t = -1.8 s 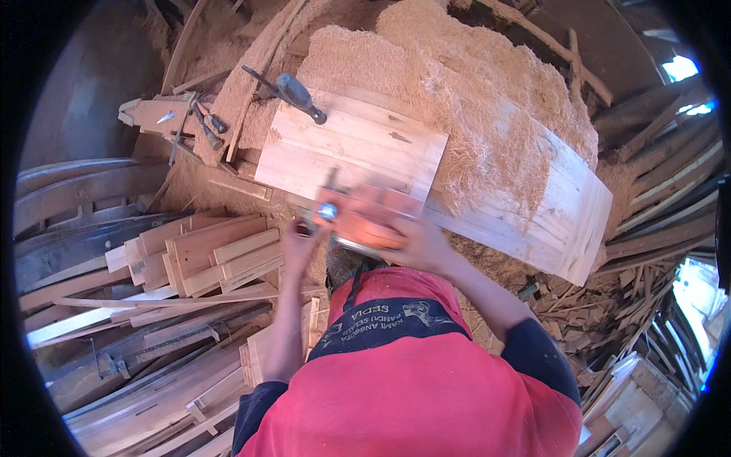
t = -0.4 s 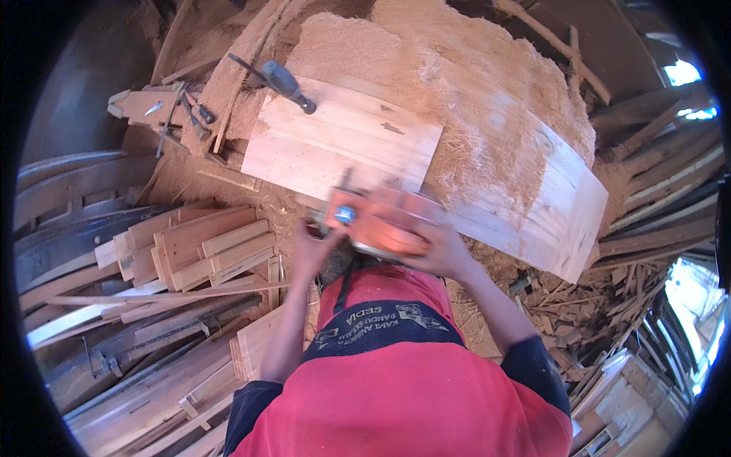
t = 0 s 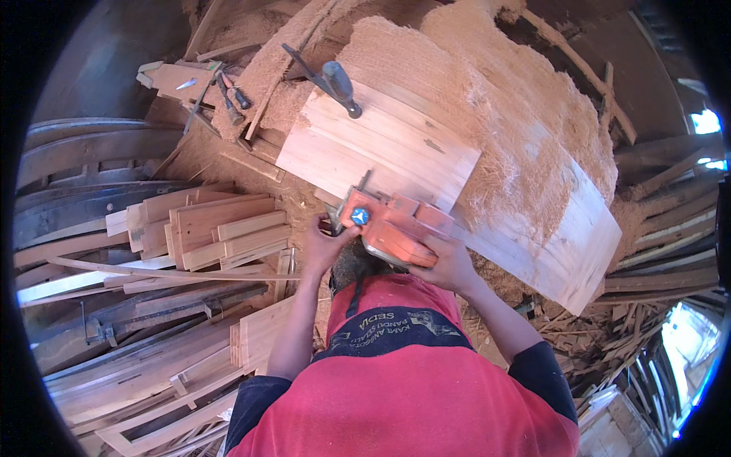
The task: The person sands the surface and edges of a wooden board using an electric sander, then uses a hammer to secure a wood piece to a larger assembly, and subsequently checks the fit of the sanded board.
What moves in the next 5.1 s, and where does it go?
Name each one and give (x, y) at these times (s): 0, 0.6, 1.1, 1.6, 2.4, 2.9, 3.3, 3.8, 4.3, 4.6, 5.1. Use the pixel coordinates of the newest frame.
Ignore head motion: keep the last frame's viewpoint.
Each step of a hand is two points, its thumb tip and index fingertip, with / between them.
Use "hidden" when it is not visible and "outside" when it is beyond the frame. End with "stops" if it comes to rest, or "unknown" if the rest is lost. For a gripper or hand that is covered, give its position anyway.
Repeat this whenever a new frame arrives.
orange electric planer: (395, 228) (270, 168) (437, 252) (351, 205) (437, 253) (357, 208) (268, 165) (431, 250) (355, 210) (302, 179) (366, 211)
left hand: (358, 230)/(331, 220) (236, 172)/(232, 172) (398, 250)/(372, 239) (313, 205)/(293, 199) (397, 252)/(368, 243) (319, 209)/(298, 203) (233, 172)/(228, 171) (393, 248)/(363, 235) (315, 209)/(293, 200) (262, 181)/(253, 177) (319, 214)/(306, 206)
right hand: (412, 268)/(422, 248) (271, 195)/(285, 179) (452, 290)/(457, 260) (357, 241)/(369, 222) (451, 289)/(462, 266) (366, 247)/(380, 228) (266, 193)/(281, 180) (448, 287)/(456, 264) (368, 248)/(376, 224) (302, 211)/(316, 193) (376, 253)/(389, 233)

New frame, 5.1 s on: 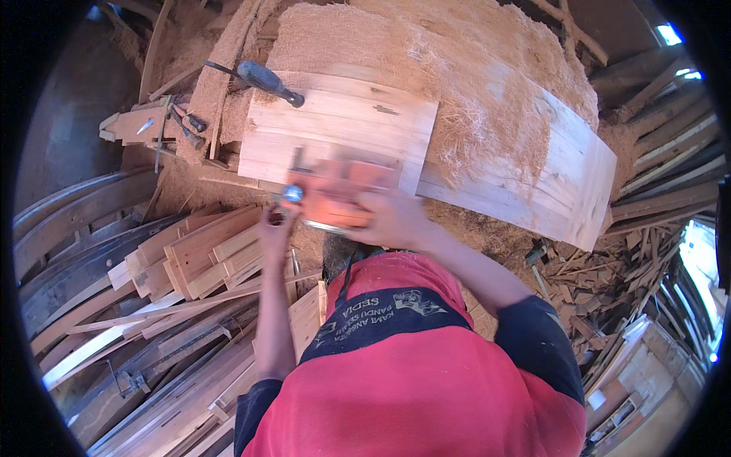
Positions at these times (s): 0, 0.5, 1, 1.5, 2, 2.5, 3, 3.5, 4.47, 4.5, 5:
orange electric planer: (337, 194) (382, 209) (275, 182) (323, 192) (392, 211) (312, 194) (229, 174) (410, 218) (228, 174) (231, 175) (423, 223)
left hand: (294, 209)/(282, 205) (344, 217)/(314, 211) (242, 194)/(232, 193) (281, 207)/(269, 201) (357, 220)/(326, 214) (278, 204)/(260, 202) (202, 190)/(205, 190) (372, 225)/(339, 219) (208, 188)/(203, 187) (208, 188)/(202, 186) (390, 229)/(355, 218)
right hand: (352, 234)/(362, 211) (405, 246)/(412, 221) (278, 215)/(289, 193) (336, 234)/(343, 209) (419, 247)/(429, 227) (325, 229)/(331, 204) (232, 207)/(244, 189) (437, 254)/(442, 229) (240, 203)/(246, 181) (244, 205)/(250, 183) (449, 263)/(449, 239)

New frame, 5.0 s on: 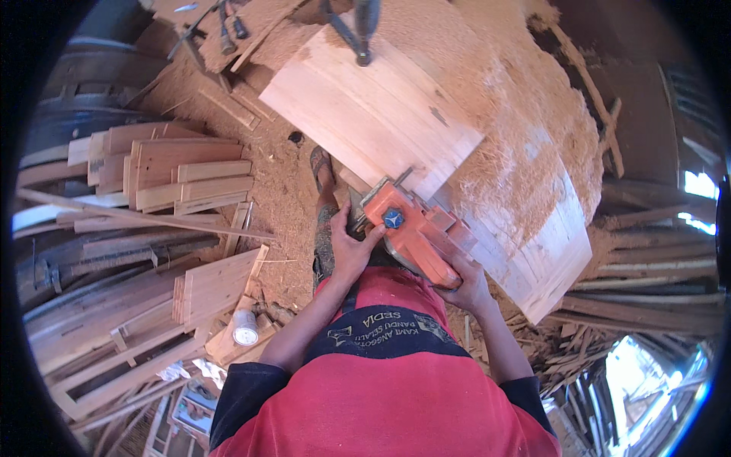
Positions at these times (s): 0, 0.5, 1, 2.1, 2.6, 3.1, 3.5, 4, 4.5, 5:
orange electric planer: (418, 236) (277, 111) (423, 234) (427, 229) (271, 102) (425, 227) (349, 158) (341, 148) (394, 200) (271, 100)
left hand: (381, 228)/(348, 201) (244, 108)/(229, 106) (387, 221)/(347, 200) (393, 225)/(352, 200) (236, 100)/(223, 98) (389, 220)/(347, 198) (309, 150)/(282, 136) (305, 146)/(281, 129) (355, 192)/(319, 170) (235, 98)/(226, 96)
right hand: (429, 285)/(439, 262) (281, 142)/(286, 107) (439, 270)/(446, 257) (443, 271)/(451, 258) (265, 132)/(272, 111) (443, 269)/(448, 248) (368, 200)/(376, 182) (361, 190)/(365, 166) (419, 242)/(423, 227) (266, 130)/(274, 112)

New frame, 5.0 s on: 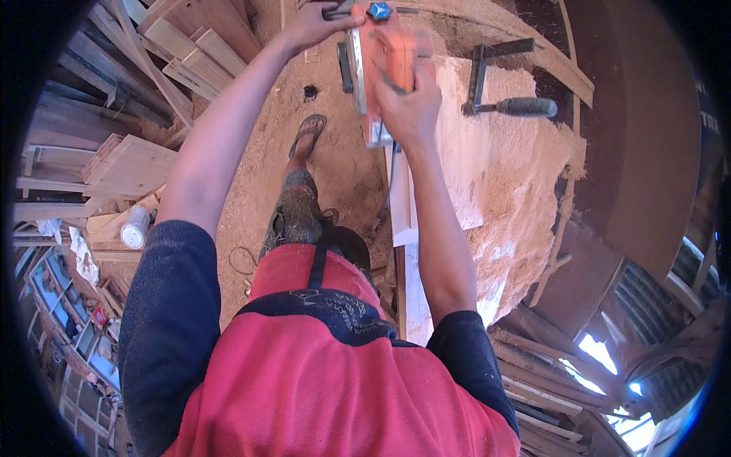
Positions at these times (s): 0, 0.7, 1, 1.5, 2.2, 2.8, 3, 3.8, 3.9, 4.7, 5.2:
orange electric planer: (388, 64) (401, 216) (392, 76) (402, 250) (394, 81) (400, 263) (397, 194) (402, 269) (402, 263) (399, 131) (403, 236)
left hand: (357, 28)/(343, 16) (373, 184)/(356, 140) (364, 38)/(347, 18) (378, 226)/(358, 180) (364, 47)/(348, 27) (380, 242)/(360, 195) (368, 162)/(353, 124) (381, 244)/(360, 198) (381, 241)/(360, 196) (371, 90)/(360, 68) (381, 206)/(362, 162)
right hand: (377, 87)/(394, 80) (393, 259)/(404, 253) (380, 97)/(396, 84) (393, 291)/(407, 281) (382, 104)/(396, 92) (392, 303)/(405, 294) (392, 243)/(403, 234) (394, 306)/(405, 298) (394, 305)/(404, 297) (390, 162)/(409, 149) (396, 276)/(407, 268)

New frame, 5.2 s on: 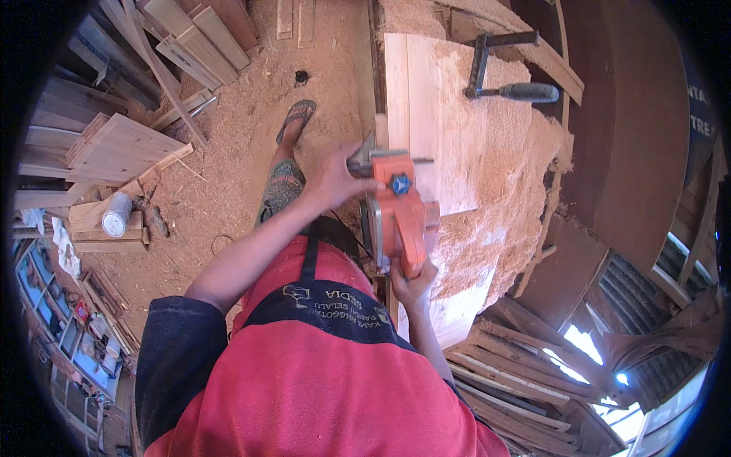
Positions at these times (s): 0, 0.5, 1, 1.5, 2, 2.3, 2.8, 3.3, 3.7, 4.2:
orange electric planer: (402, 217) (394, 36) (400, 245) (399, 52) (406, 232) (405, 225) (401, 64) (403, 225) (402, 177) (398, 30)
left hand: (380, 185)/(361, 141) outside (380, 221)/(362, 178) (364, 16)/outside (381, 202)/(365, 156) (384, 199)/(360, 147) (376, 28)/(363, 9) (381, 201)/(363, 150) (379, 149)/(355, 102) outside
right hand: (394, 259)/(405, 250) (388, 54)/(406, 43) (393, 286)/(404, 276) (391, 66)/(406, 53) (399, 271)/(409, 260) (399, 269)/(408, 258) (398, 91)/(411, 78) (397, 264)/(407, 256) (394, 228)/(406, 217) (394, 49)/(407, 45)

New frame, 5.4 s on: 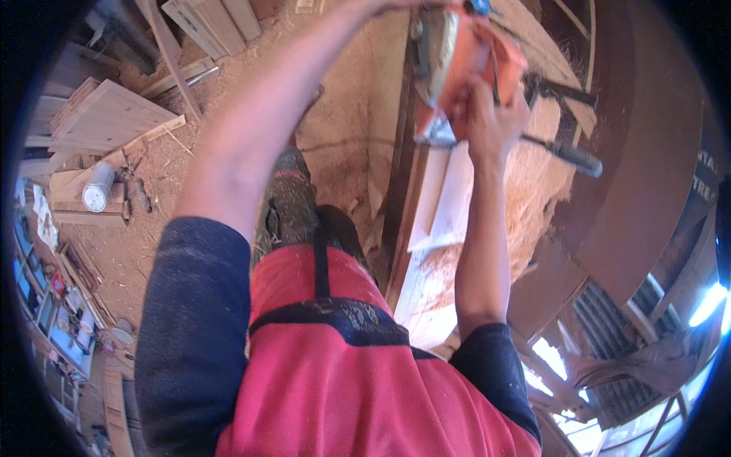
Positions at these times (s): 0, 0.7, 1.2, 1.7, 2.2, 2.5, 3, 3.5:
orange electric planer: (468, 66) (443, 304) (516, 157) (501, 19) (501, 362) (469, 386) (476, 370) (481, 375)
left hand: (452, 6)/outside (400, 249)/(388, 196) (414, 130)/(400, 75) outside (373, 119)/(369, 114) (366, 168)/(355, 160) (254, 135)/(236, 136) (334, 129)/(319, 121)
right hand: (473, 92)/(480, 87) (399, 311)/(410, 306) (417, 227)/(436, 207) (472, 56)/(488, 53) (435, 345)/(436, 333) (439, 347)/(431, 348) (445, 333)/(442, 333) (449, 343)/(450, 341)

